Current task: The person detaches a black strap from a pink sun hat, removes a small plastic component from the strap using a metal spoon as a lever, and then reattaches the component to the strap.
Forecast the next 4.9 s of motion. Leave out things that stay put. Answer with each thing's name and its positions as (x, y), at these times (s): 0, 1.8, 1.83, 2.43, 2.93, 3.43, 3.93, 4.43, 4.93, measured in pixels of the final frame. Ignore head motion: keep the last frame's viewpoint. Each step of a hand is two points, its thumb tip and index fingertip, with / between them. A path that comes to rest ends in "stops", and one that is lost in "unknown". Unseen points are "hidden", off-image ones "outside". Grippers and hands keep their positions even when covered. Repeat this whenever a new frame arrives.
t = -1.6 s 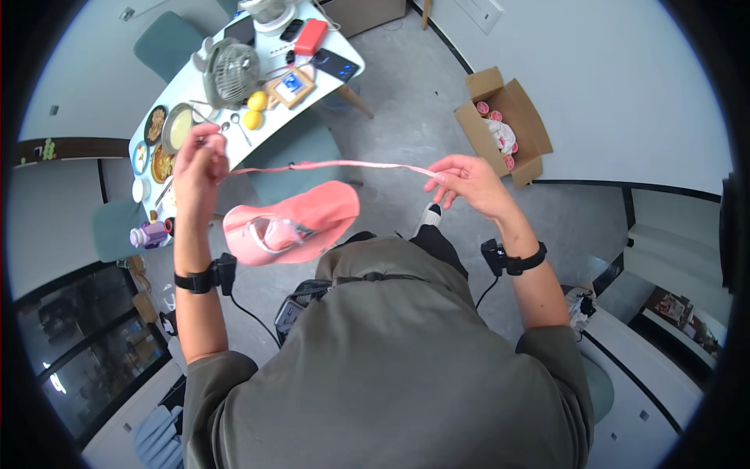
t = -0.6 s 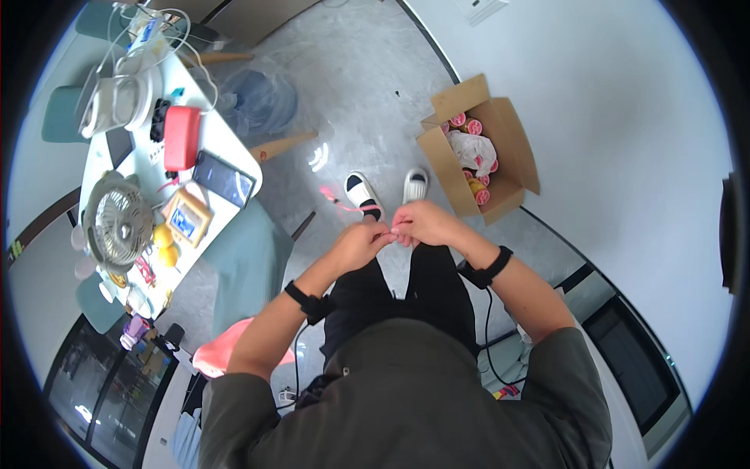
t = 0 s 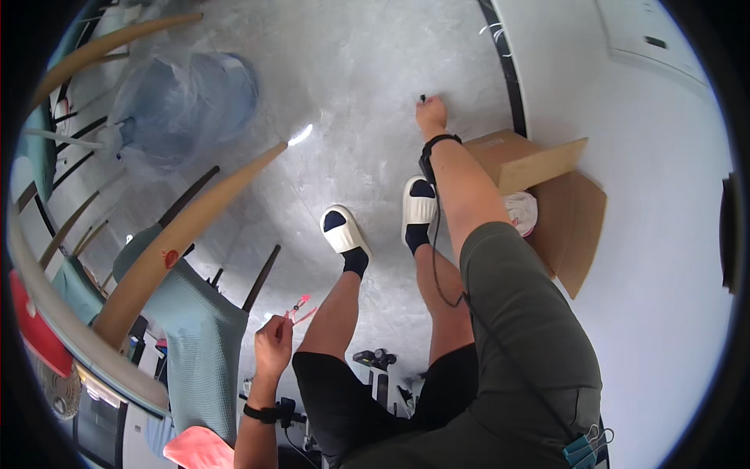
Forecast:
pink hat strap: (298, 311) outside outside outside outside outside outside outside outside
small black plastic clip: (423, 98) outside outside outside outside outside outside outside outside
metal spoon: (93, 358) (93, 358) (93, 358) (93, 358) (94, 358) outside hidden hidden hidden
left hand: (289, 321)/(286, 328) outside outside outside outside outside outside outside outside
right hand: (417, 102)/(424, 103) outside outside (119, 339)/(120, 331) (108, 340)/(117, 338) unknown

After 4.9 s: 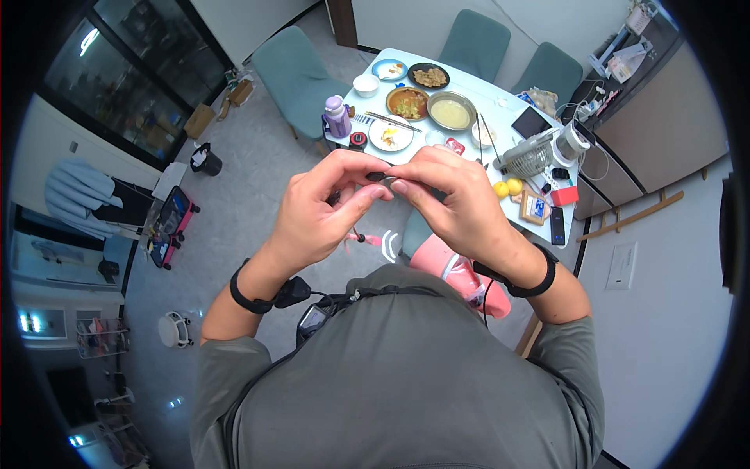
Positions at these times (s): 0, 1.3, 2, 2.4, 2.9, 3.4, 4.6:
pink hat strap: (362, 239) (362, 253) (370, 230) (375, 247) (373, 244) (361, 241) (378, 228)
small black plastic clip: (377, 177) (363, 215) (371, 213) (369, 214) (365, 195) (304, 215) (349, 207)
metal spoon: (390, 179) (384, 212) (385, 212) (383, 215) (388, 196) hidden (482, 176)
left hand: (373, 190)/(380, 168) (361, 221)/(364, 205) (363, 215)/(366, 209) (370, 219)/(365, 212) (365, 199)/(371, 200) (300, 202)/(307, 221) (351, 201)/(349, 206)
right hand: (403, 186)/(395, 174) (388, 216)/(382, 208) (390, 212)/(388, 211) (385, 218)/(384, 224) (394, 201)/(392, 201) (472, 201)/(474, 199) (454, 178)/(452, 173)

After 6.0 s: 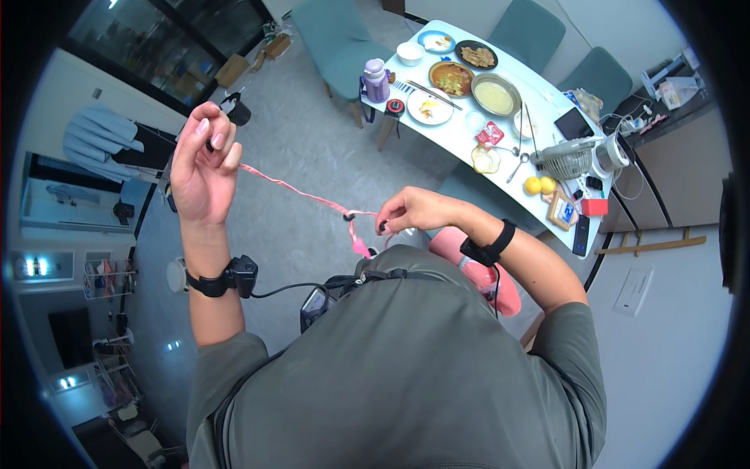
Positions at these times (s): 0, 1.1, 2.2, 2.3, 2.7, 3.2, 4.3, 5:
pink hat strap: (316, 198) (421, 194) (461, 149) (454, 158) (444, 184) (408, 184) (420, 194) (443, 198)
small black plastic clip: (210, 144) (445, 181) (540, 137) (514, 150) (490, 170) (477, 175) (491, 174) (489, 174)
left hand: (202, 125)/(218, 106) (426, 156)/(440, 153) (382, 190)/(385, 189) (407, 185)/(416, 179) (457, 139)/(447, 163) (462, 139)/(457, 155) (439, 163)/(464, 158) (454, 176)/(471, 167)
right hand: (384, 230)/(378, 230) (462, 184)/(450, 163) (548, 137)/(547, 122) (526, 150)/(521, 134) (506, 169)/(497, 150) (491, 173)/(484, 158) (506, 169)/(481, 200) (509, 176)/(484, 207)

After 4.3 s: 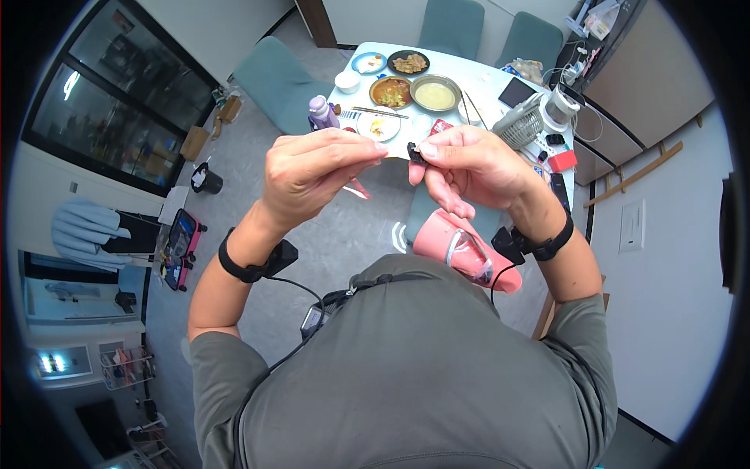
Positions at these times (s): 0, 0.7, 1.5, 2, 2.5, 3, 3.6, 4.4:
pink hat strap: (357, 190) (379, 187) (400, 190) (382, 194) (393, 208) (370, 199) stops
small black plastic clip: (415, 154) (413, 154) (401, 171) (397, 175) (393, 179) (388, 164) (382, 145) (364, 128)
left hand: (367, 160)/(381, 147) (384, 167)/(392, 152) (378, 172)/(390, 163) (374, 179)/(384, 171) (370, 181)/(372, 163) (383, 174)/(384, 164) (378, 151)/(375, 155) (359, 135)/(363, 134)
right hand: (426, 144)/(415, 179) (430, 149)/(419, 183) (415, 165)/(405, 192) (413, 166)/(408, 194) (408, 174)/(405, 194) (397, 171)/(403, 167) (395, 141)/(381, 138) (370, 164)/(366, 161)

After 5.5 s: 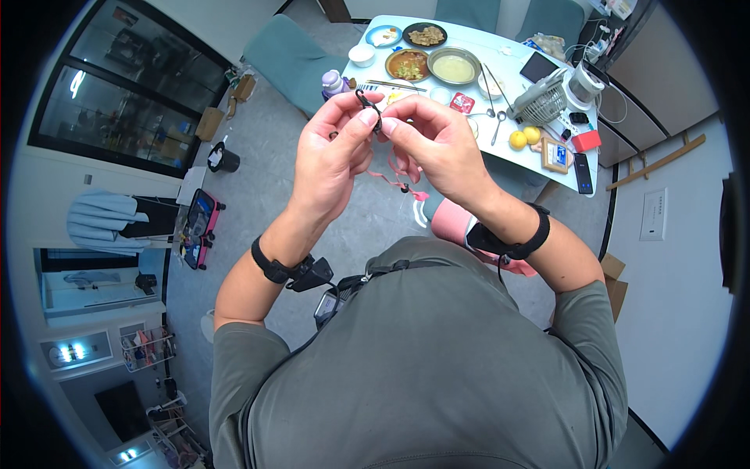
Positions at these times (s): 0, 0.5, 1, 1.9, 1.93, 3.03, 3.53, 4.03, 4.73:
pink hat strap: (391, 181) (366, 168) (389, 176) (399, 182) (399, 182) (448, 207) (420, 221) (379, 198) (389, 204)
small black plastic clip: (369, 109) (368, 108) (374, 110) (377, 117) (377, 117) (409, 206) (404, 192) (386, 168) (381, 173)
left hand: (368, 113)/(377, 100) (366, 114)/(376, 99) (370, 116)/(381, 109) (378, 135)/(382, 112) (379, 136)/(383, 113) (398, 212)/(388, 182) (397, 203)/(394, 179) (375, 183)/(370, 161) (379, 184)/(380, 169)
right hand: (389, 124)/(382, 126) (389, 125)/(383, 119) (388, 126)/(382, 117) (395, 121)/(377, 121) (396, 121)/(377, 121) (422, 216)/(412, 207) (417, 198)/(416, 194) (407, 176)/(399, 191) (408, 190)/(407, 186)

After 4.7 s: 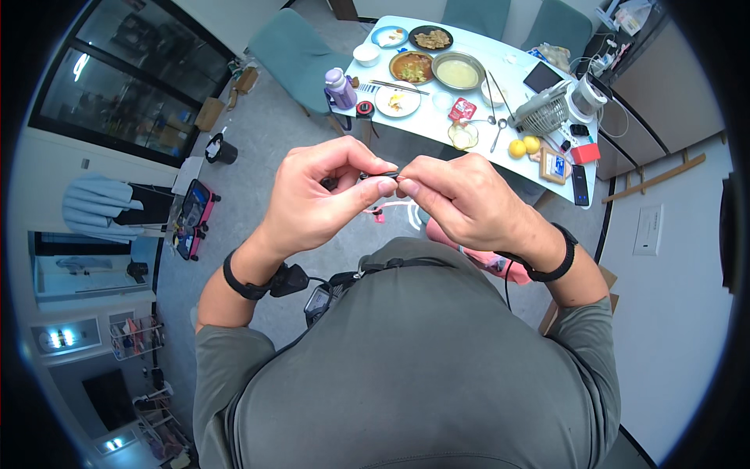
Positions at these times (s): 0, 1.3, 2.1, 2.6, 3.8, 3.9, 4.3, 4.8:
pink hat strap: (389, 208) (441, 247) (431, 238) (436, 252) (405, 211) (399, 194) (376, 194) (382, 183)
small black plastic clip: (382, 176) (382, 218) (383, 197) (362, 208) (332, 139) (335, 143) (320, 118) (285, 112)
left hand: (379, 187)/(381, 172) (388, 229)/(382, 212) (395, 209)/(389, 189) (384, 215)/(366, 205) (334, 145)/(360, 115) (333, 149)/(361, 120) (320, 120)/(338, 107) (292, 112)/(304, 104)
right hand: (409, 194)/(408, 190) (416, 219)/(433, 246) (412, 197)/(424, 227) (405, 202)/(437, 228) (452, 158)/(463, 193) (442, 158)/(451, 194) (377, 151)/(369, 168) (363, 156)/(352, 167)

